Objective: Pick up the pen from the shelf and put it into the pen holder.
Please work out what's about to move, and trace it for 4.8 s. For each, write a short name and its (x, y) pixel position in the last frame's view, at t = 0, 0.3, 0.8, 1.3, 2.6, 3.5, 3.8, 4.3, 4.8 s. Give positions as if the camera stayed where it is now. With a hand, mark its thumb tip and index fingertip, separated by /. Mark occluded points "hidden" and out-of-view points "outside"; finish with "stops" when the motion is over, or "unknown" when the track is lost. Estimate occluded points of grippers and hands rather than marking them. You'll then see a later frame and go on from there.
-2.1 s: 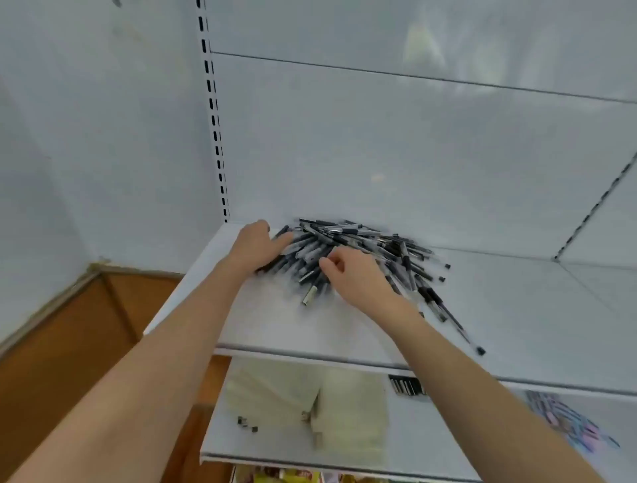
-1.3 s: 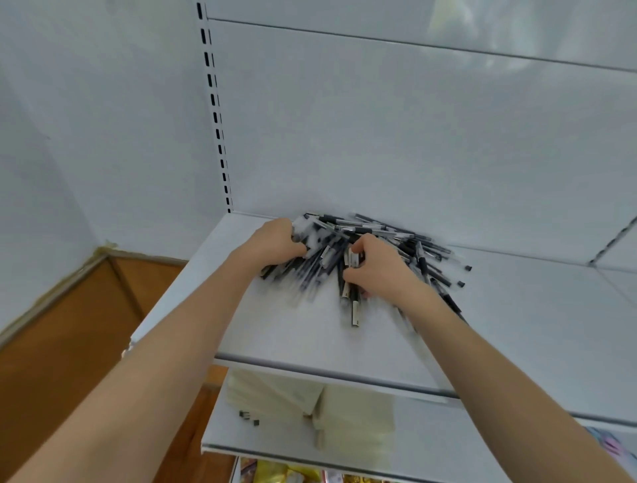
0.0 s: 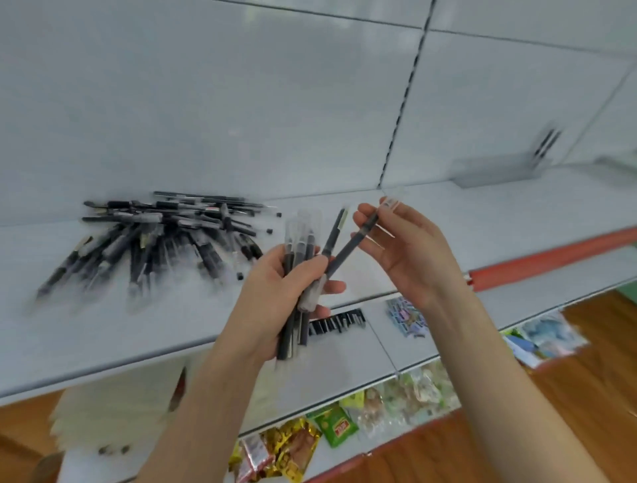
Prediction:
bunch of black pens: (297, 289) (497, 317) (586, 243) (582, 188) (591, 172) (569, 176) stops
black pen with clear cap: (356, 241) (603, 270) outside outside outside stops
black pen with clear cap: hidden hidden hidden hidden hidden (594, 117) (559, 125) (560, 127) (555, 133)
left hand: (324, 255)/(326, 251) (523, 288)/(522, 285) (599, 218)/(608, 217) (588, 169)/(594, 168) (604, 151)/(592, 152) (575, 153)/(573, 157) (570, 157)/(574, 161) (573, 158)/(572, 154) (574, 159)/(568, 157)
right hand: (375, 208)/(374, 204) (605, 233)/(603, 240) outside outside (596, 124)/(583, 129) (585, 106)/(596, 94) (555, 105)/(556, 103) (562, 106)/(559, 100) (555, 113)/(550, 109)

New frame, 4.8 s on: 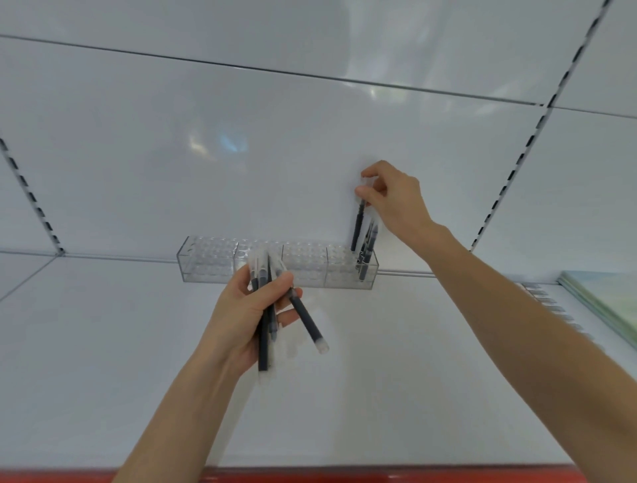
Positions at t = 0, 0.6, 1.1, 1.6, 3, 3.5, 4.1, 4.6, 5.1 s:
bunch of black pens: (266, 311) (263, 311) (254, 304) (271, 293) (262, 313) (263, 315) (261, 331) (252, 313) (256, 307)
black pen with clear cap: (359, 219) (357, 231) (352, 239) (352, 239) (352, 239) (352, 239) (352, 239) hidden hidden
black pen with clear cap: (302, 311) (305, 307) (305, 284) (336, 277) (359, 231) (355, 241) (355, 250) hidden hidden
black pen with clear cap: hidden hidden hidden hidden (272, 302) (279, 304) (330, 248) (320, 256) (321, 262)
left hand: (293, 274)/(287, 268) (287, 272)/(278, 271) (274, 255)/(259, 259) (293, 249)/(286, 245) (275, 274)/(275, 275) (281, 275)/(281, 272) (292, 281)/(294, 283) (273, 263)/(278, 267) (284, 252)/(280, 261)
right hand: (360, 185)/(361, 178) (357, 194)/(362, 196) (367, 179)/(362, 192) (327, 263)/(324, 229) (370, 191)/(366, 196) (364, 199)/(360, 201) (364, 203)/(363, 202) (365, 225)/(363, 224) (322, 265)/(315, 258)

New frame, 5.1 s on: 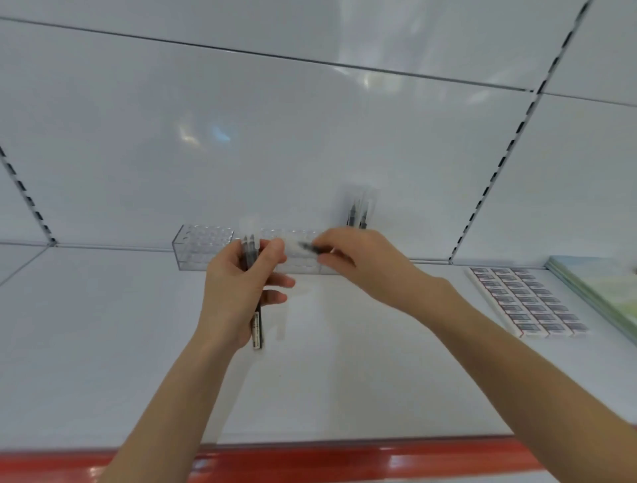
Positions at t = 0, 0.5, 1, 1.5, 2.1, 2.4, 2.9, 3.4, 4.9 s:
bunch of black pens: (254, 291) (260, 304) (262, 301) (267, 297) (267, 303) (251, 298) (249, 298) (252, 299) hidden
black pen with clear cap: (317, 248) (354, 207) (356, 225) (349, 229) hidden hidden hidden hidden hidden
black pen with clear cap: hidden hidden (272, 304) (279, 297) (298, 269) (343, 189) (348, 199) (344, 204) (339, 224)
left hand: (280, 237)/(277, 246) (265, 254)/(271, 263) (268, 261)/(265, 246) (274, 259)/(278, 252) (287, 261)/(288, 254) (260, 247)/(272, 239) (258, 260)/(270, 248) (261, 263)/(274, 257) (304, 338)/(278, 301)
right hand: (318, 250)/(311, 243) (350, 175)/(357, 172) (361, 186)/(357, 181) (351, 183)/(351, 177) (315, 211)/(314, 204) (364, 149)/(359, 148) (363, 150)/(356, 151) (359, 161)/(355, 167) (362, 163)/(362, 159)

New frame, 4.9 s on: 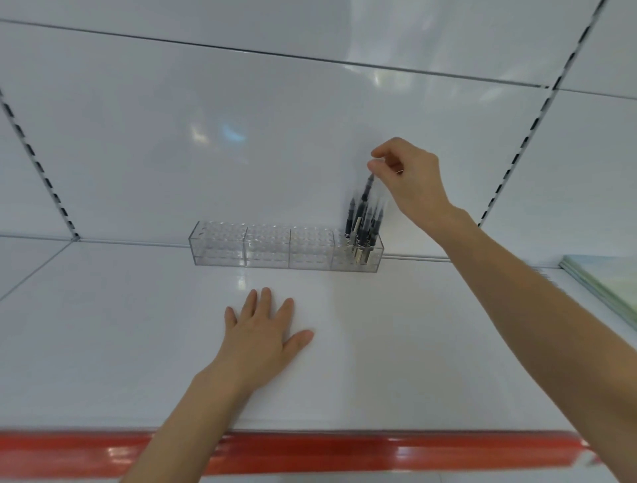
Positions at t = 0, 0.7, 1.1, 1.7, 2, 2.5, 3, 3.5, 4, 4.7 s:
black pen with clear cap: (364, 199) (358, 215) (357, 224) hidden hidden hidden hidden hidden hidden hidden
left hand: (316, 332)/(290, 296) (319, 335)/(291, 296) (308, 326)/(290, 296) (135, 437)/(119, 405) outside unknown
right hand: (374, 160)/(374, 156) (361, 177)/(360, 179) (366, 192)/(363, 191) (245, 333)/(238, 296) outside unknown

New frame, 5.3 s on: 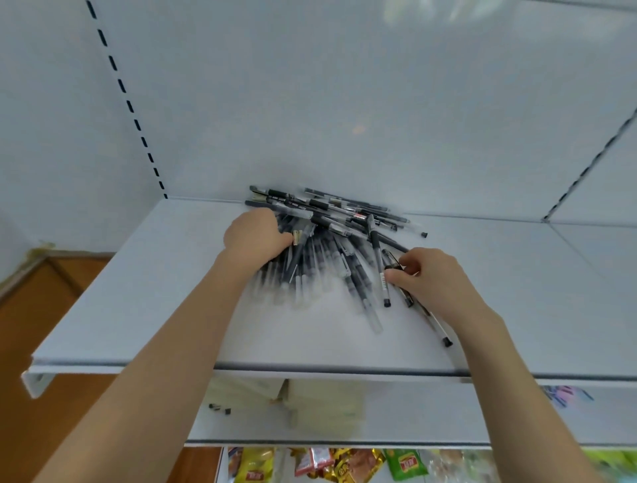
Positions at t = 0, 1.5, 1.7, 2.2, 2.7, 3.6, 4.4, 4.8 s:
bunch of black pens: (279, 244) (293, 220) (293, 205) (278, 168) (417, 226) outside outside outside
clear pen with black cap: (379, 262) (329, 207) (329, 193) (341, 163) (540, 224) outside outside outside
left hand: (288, 233)/(271, 239) (306, 211)/(308, 210) (308, 194)/(309, 190) (286, 146)/(289, 149) (443, 202)/(441, 210) outside outside outside
right hand: (386, 266)/(402, 268) (328, 167)/(329, 176) (324, 149)/(325, 157) (349, 120)/(344, 126) (563, 190)/(569, 186) outside outside outside

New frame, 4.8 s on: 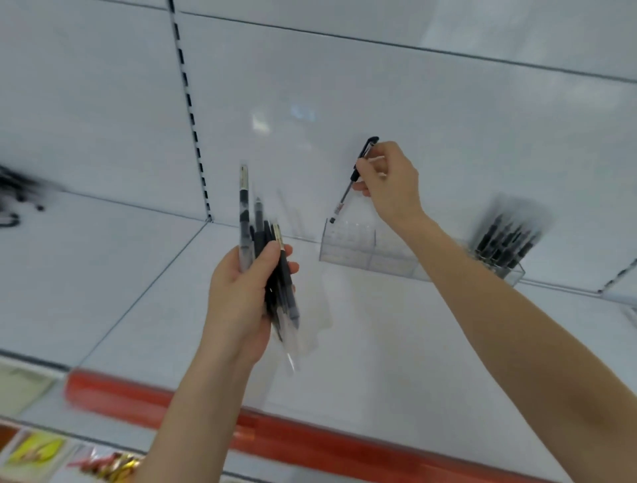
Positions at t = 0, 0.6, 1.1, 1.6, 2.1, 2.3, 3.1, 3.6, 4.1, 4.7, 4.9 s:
bunch of black pens: (267, 267) (278, 258) (311, 240) (360, 254) (370, 256) (368, 257) (405, 274) (373, 280) (380, 285) stops
clear pen with black cap: (354, 179) (342, 206) (350, 202) stops
black pen with clear cap: hidden (297, 268) (339, 264) (530, 217) (525, 230) (513, 243) (531, 238) hidden hidden hidden hidden
black pen with clear cap: hidden hidden hidden hidden hidden hidden (416, 307) (411, 255) (520, 203) (497, 210) (493, 214)
left hand: (275, 242)/(284, 244) (290, 235)/(298, 236) (322, 221)/(322, 219) (378, 240)/(380, 240) (390, 244)/(391, 243) (390, 245)/(390, 244) (423, 261)/(433, 260) (394, 262)/(397, 273) (403, 263)/(405, 276) (401, 262)/(389, 282) (402, 263)/(390, 283)
right hand: (362, 159)/(364, 157) (343, 189)/(347, 185) (329, 295)/(343, 300) (571, 203)/(580, 190) (546, 195)/(547, 177) (530, 207)/(519, 197) (419, 242)/(417, 253) (441, 230)/(437, 211) (523, 193)/(552, 168) (517, 180)/(523, 162) (517, 182)/(519, 160)

